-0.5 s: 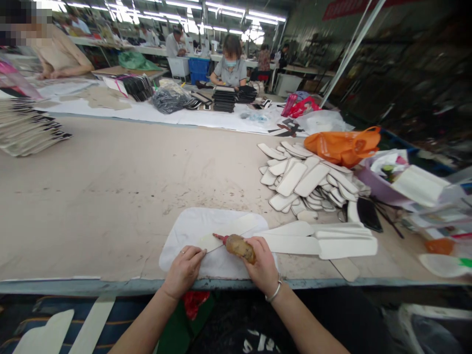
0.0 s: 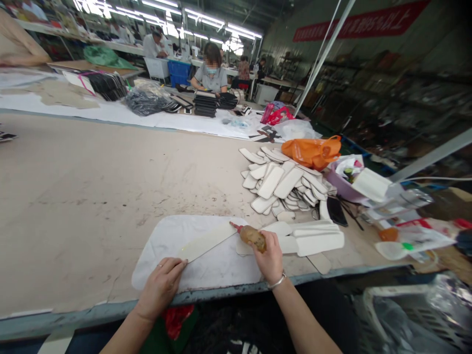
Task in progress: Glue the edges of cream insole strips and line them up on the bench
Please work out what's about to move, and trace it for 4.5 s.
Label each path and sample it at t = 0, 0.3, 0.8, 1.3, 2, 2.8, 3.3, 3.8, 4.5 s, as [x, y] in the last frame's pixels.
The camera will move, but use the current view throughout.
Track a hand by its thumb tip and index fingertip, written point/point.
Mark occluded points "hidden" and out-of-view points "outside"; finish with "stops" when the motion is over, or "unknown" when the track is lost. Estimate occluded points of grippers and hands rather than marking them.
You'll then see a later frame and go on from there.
glue bottle with red nozzle: [251, 237] [244, 241] [212, 261] [232, 261] [248, 250] [263, 238] [263, 244] [254, 244] [230, 248]
cream insole strip: [207, 242] [206, 242] [210, 240] [209, 244] [209, 243] [211, 242] [210, 243] [200, 233] [201, 236]
right hand: [254, 243]/[259, 232] [247, 249]/[254, 237] [217, 269]/[218, 254] [236, 268]/[238, 253] [250, 257]/[256, 245] [265, 243]/[272, 234] [265, 249]/[272, 238] [255, 249]/[263, 237] [233, 255]/[236, 241]

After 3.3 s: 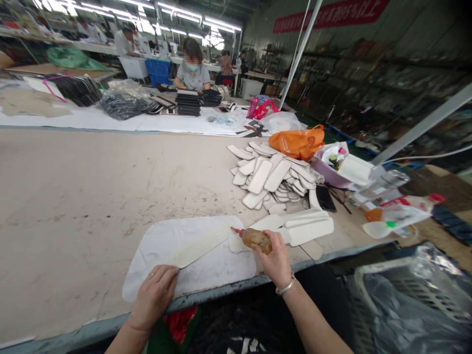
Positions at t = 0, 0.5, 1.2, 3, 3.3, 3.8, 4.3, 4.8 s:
glue bottle with red nozzle: [254, 240] [245, 240] [222, 247] [231, 267] [232, 265] stops
cream insole strip: [202, 245] [191, 235] [192, 239] [151, 187] [78, 97] [131, 170] [141, 169] [147, 171]
left hand: [177, 276]/[180, 272] [172, 273]/[174, 271] [175, 274]/[178, 272] [111, 178]/[114, 177] [63, 111]/[57, 109] [135, 185]/[130, 183] [143, 184]/[139, 184] [148, 187]/[143, 185]
right hand: [257, 245]/[262, 233] [246, 246]/[253, 233] [226, 254]/[227, 240] [241, 264]/[239, 251] [243, 263]/[239, 251] unknown

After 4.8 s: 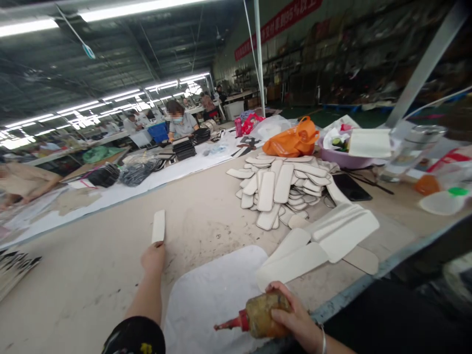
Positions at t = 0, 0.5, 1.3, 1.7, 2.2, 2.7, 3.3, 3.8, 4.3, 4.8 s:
glue bottle with red nozzle: [264, 315] [262, 312] [290, 295] [300, 282] [303, 279] [308, 276] [310, 273] [303, 276] [234, 305] [211, 322]
cream insole strip: [295, 265] [295, 265] [295, 265] [295, 265] [267, 273] [270, 269] [269, 265] [195, 262] [207, 297] [208, 291]
right hand: [276, 313]/[269, 293] [275, 310]/[268, 291] [308, 295]/[300, 274] [319, 283]/[313, 267] [321, 280]/[315, 264] [324, 277]/[320, 262] [326, 274]/[321, 260] [314, 275]/[308, 259] [240, 312]/[241, 287] [218, 332]/[214, 311]

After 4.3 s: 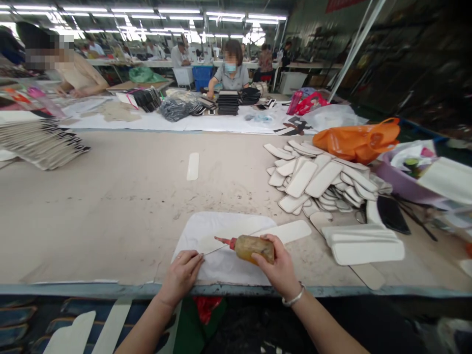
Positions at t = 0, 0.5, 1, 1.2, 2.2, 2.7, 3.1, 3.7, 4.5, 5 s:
glue bottle with red nozzle: [252, 249] [228, 251] [247, 238] [261, 229] [232, 257] [270, 232] [244, 248] [274, 224] [274, 256] [272, 256]
cream insole strip: [225, 234] [225, 230] [226, 230] [226, 232] [225, 231] [225, 231] [226, 232] [228, 231] [230, 220] [216, 145]
left hand: [201, 262]/[205, 256] [201, 261]/[206, 255] [200, 262]/[206, 255] [201, 262]/[206, 255] [201, 261]/[207, 255] [202, 261]/[207, 255] [202, 262]/[207, 255] [204, 262]/[207, 255] [202, 235]/[202, 239] [203, 126]/[194, 134]
right hand: [256, 255]/[262, 239] [231, 259]/[233, 245] [248, 245]/[252, 233] [262, 234]/[268, 224] [236, 262]/[239, 247] [272, 238]/[279, 228] [247, 255]/[252, 240] [275, 228]/[283, 218] [279, 256]/[282, 245] [279, 260]/[280, 247]

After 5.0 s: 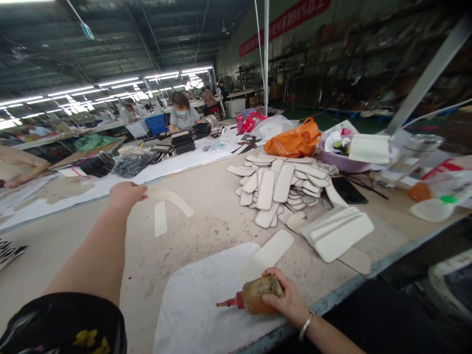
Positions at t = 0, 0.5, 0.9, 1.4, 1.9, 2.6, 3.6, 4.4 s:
glue bottle with red nozzle: [259, 295] [260, 295] [261, 295] [260, 295] [265, 287] [295, 265] [236, 326] [257, 285]
cream insole strip: [169, 196] [176, 213] [172, 213] [173, 215] stops
cream insole strip: [268, 255] [268, 255] [268, 255] [268, 255] [268, 255] [264, 264] [230, 280] [225, 291]
left hand: [146, 185]/[140, 195] [176, 229]/[175, 231] [177, 226]/[177, 227] [177, 230]/[179, 229] [190, 236]/[188, 234] [251, 287]/[253, 288] [210, 346]/[213, 338] [211, 344]/[214, 337]
right hand: [266, 297]/[265, 279] [268, 297]/[266, 279] [268, 296]/[266, 277] [268, 298]/[267, 279] [274, 291]/[272, 273] [305, 265]/[306, 254] [241, 339]/[238, 315] [260, 293]/[263, 275]

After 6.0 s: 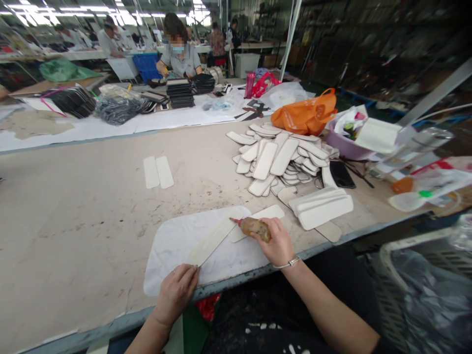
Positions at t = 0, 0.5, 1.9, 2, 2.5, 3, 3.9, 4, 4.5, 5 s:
glue bottle with red nozzle: [254, 228] [247, 243] [280, 226] [277, 229] [276, 228] [276, 227] [279, 225] [279, 224] [283, 225] [259, 246]
cream insole strip: [215, 238] [214, 237] [194, 213] [193, 183] [177, 137] [186, 168] [180, 166] stops
cream insole strip: [260, 218] [260, 218] [260, 218] [260, 218] [260, 218] [260, 218] [260, 218] [260, 218] [255, 225] [238, 228]
left hand: [197, 275]/[199, 271] [196, 276]/[199, 270] [171, 228]/[169, 233] [161, 198]/[160, 201] [159, 124]/[152, 126] [189, 182]/[186, 185] [206, 185]/[203, 185] [222, 205]/[219, 204] [240, 236]/[241, 235] [207, 262]/[212, 252]
right hand: [255, 234]/[259, 222] [249, 249]/[251, 235] [292, 224]/[289, 216] [288, 226]/[285, 219] [287, 225]/[282, 219] [287, 225]/[281, 218] [290, 224]/[285, 218] [291, 223]/[286, 218] [295, 224]/[292, 218] [262, 250]/[269, 234]

